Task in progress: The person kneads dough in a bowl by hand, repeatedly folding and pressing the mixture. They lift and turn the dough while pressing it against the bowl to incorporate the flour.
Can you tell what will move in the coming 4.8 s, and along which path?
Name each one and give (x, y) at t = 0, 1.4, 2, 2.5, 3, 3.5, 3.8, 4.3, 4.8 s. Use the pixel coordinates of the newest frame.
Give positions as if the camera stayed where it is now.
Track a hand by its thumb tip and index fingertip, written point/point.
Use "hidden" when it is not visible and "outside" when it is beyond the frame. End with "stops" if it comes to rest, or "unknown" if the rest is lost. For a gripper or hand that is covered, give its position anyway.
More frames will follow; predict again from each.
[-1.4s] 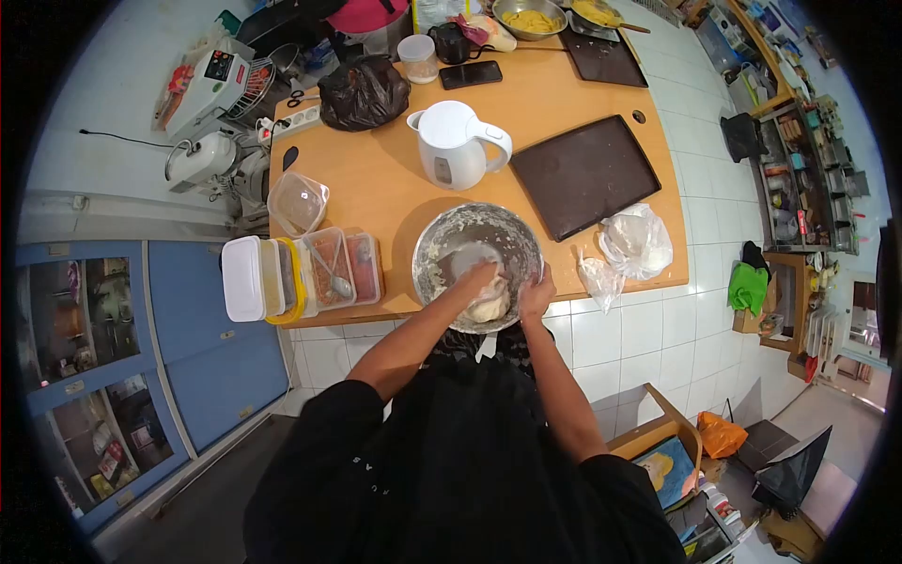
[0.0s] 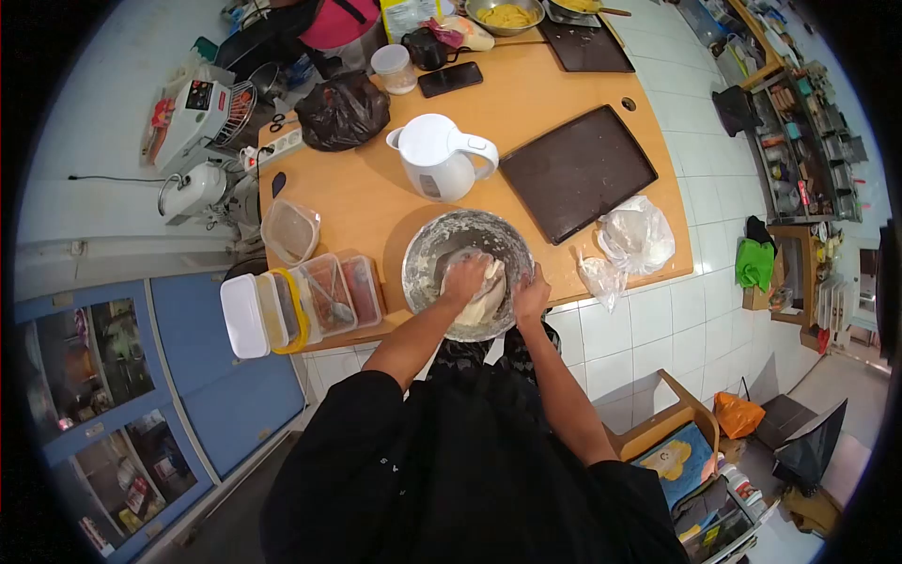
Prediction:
lump of dough: (479, 293) (474, 282) (468, 280) (456, 288) (464, 283) (461, 277) (460, 275) (457, 293) (465, 283)
left hand: (482, 267)/(485, 257) (492, 247)/(483, 230) (466, 306)/(465, 288) (414, 260)/(406, 247) (425, 257)/(418, 239) (427, 260)/(418, 231) (422, 254)/(414, 227) (423, 255)/(420, 232) (426, 255)/(422, 231)
right hand: (525, 272)/(528, 266) (521, 271)/(528, 266) (524, 264)/(534, 255) (465, 272)/(465, 249) (450, 270)/(460, 259) (458, 240)/(469, 240) (463, 292)/(465, 279) (465, 326)/(458, 312) (449, 275)/(456, 258)

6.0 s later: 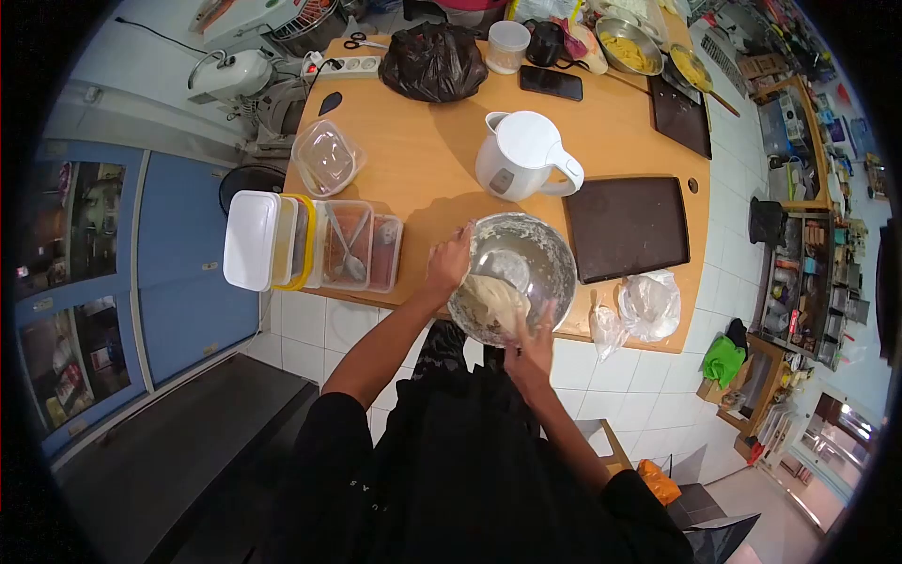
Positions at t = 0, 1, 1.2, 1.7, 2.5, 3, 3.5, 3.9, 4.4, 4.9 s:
left hand: (462, 248)/(467, 221) (469, 251)/(478, 228) (467, 252)/(475, 227) (465, 248)/(474, 223) (466, 253)/(474, 231) (473, 258)/(481, 230) (473, 259)/(483, 232) (473, 254)/(485, 227) (472, 242)/(481, 218) (479, 246)/(489, 224)
right hand: (510, 333)/(519, 304) (481, 280)/(489, 275) (490, 251)/(494, 262) (497, 271)/(498, 264) (512, 314)/(516, 305) (484, 295)/(494, 290) (489, 262)/(490, 268) (517, 239)/(513, 260) (504, 324)/(505, 310) (501, 313)/(502, 306)

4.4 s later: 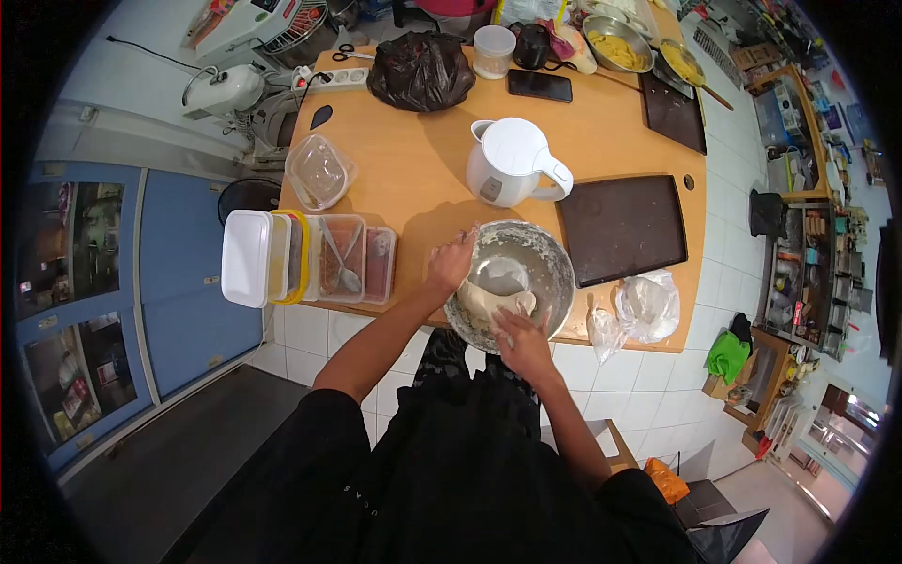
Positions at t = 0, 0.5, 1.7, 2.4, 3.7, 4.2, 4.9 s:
lump of dough: (493, 303) (481, 313) (497, 300) (490, 285) (477, 303) (482, 299) (488, 299)
left hand: (464, 251)/(472, 226) (470, 255)/(480, 232) (465, 274)/(462, 253) (463, 264)/(458, 242) (457, 260)/(455, 240) (463, 266)/(464, 242) (461, 257)/(460, 239)
right hand: (497, 332)/(498, 318) (495, 321)/(496, 313) (485, 283)/(491, 281) (502, 266)/(503, 271) (498, 294)/(504, 292) (496, 290)/(498, 287) (467, 300)/(489, 292)

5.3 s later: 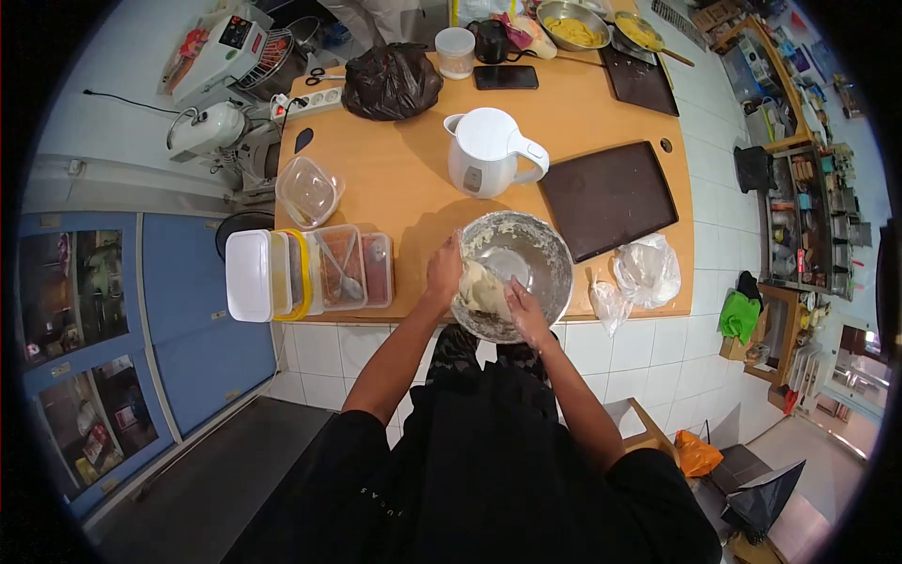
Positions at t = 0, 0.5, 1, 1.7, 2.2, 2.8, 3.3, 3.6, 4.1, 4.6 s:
lump of dough: (483, 290) (473, 276) (475, 279) (502, 290) (506, 287) (509, 282) (485, 286) (486, 298) (477, 294) (475, 286)
left hand: (457, 253)/(456, 231) (465, 242)/(462, 222) (452, 273)/(447, 259) (456, 260)/(449, 245) (458, 256)/(452, 241) (461, 239)/(461, 235) (453, 242)/(448, 231) (456, 242)/(447, 231) (453, 247)/(448, 228) (457, 242)/(451, 225)
right hand: (505, 295)/(511, 277) (471, 287)/(479, 256) (467, 284)/(468, 257) (471, 287)/(472, 264) (472, 283)/(468, 261) (473, 283)/(478, 265) (484, 300)/(478, 283) (493, 328)/(488, 310) (490, 285)/(494, 273) (473, 270)/(480, 270)

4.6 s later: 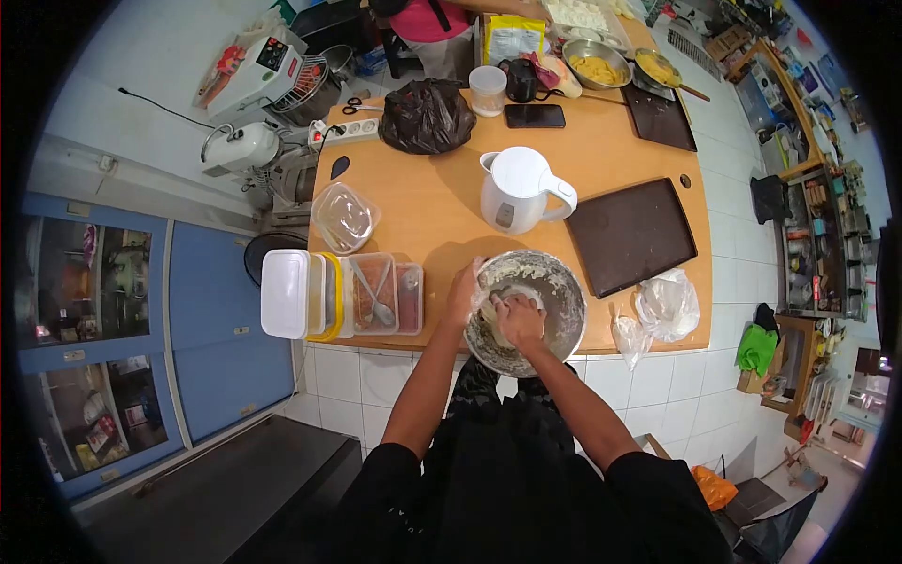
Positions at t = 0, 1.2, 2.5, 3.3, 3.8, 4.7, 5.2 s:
metal mixing bowl: (524, 312) (526, 310) (532, 309) (532, 316) (536, 313) (532, 328) (532, 328)
lump of dough: (503, 319) (513, 310) (517, 326) (522, 318) (520, 315) (519, 334) (520, 331)
left hand: (488, 275)/(483, 258) (471, 306)/(470, 291) (474, 295)/(480, 297) (478, 307)/(473, 294) (482, 300)/(477, 294) (484, 316)/(475, 299) (484, 316)/(475, 299)
right hand: (502, 303)/(508, 303) (507, 273)/(513, 287) (519, 347)/(523, 323) (510, 293)/(514, 294) (510, 294)/(511, 289) (540, 315)/(543, 318) (531, 320)/(534, 312)

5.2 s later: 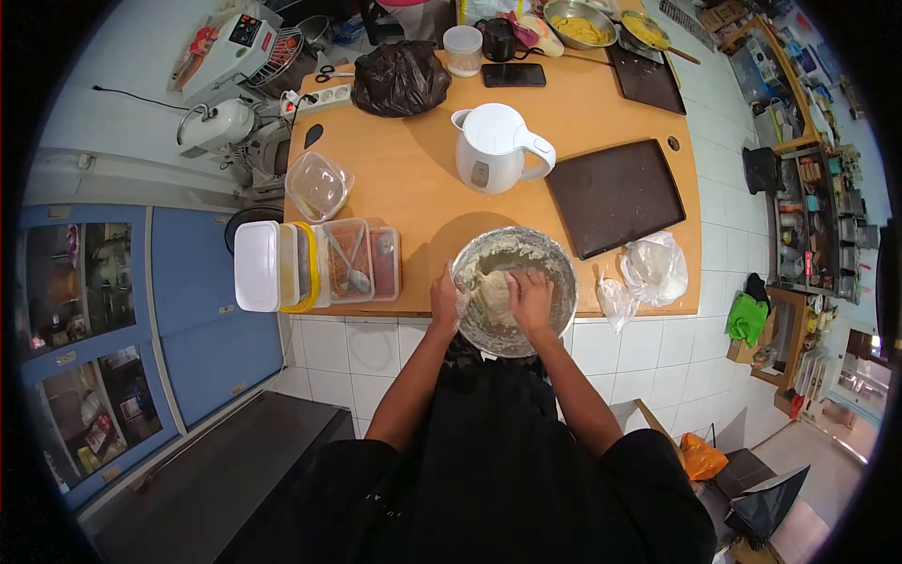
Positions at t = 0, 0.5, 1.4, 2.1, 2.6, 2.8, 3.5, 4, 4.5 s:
left hand: (461, 279)/(452, 262) (462, 278)/(454, 262) (458, 273)/(450, 260) (454, 266)/(451, 259) (447, 262)/(450, 264) (451, 262)/(452, 266) (450, 269)/(440, 259) (450, 272)/(438, 258) (450, 265)/(448, 265)
right hand: (510, 282)/(514, 274) (485, 272)/(494, 260) (498, 321)/(523, 276) (494, 276)/(492, 255) (492, 323)/(492, 285) (501, 333)/(500, 293) (484, 300)/(476, 275) (474, 256)/(481, 252) (500, 341)/(495, 306)

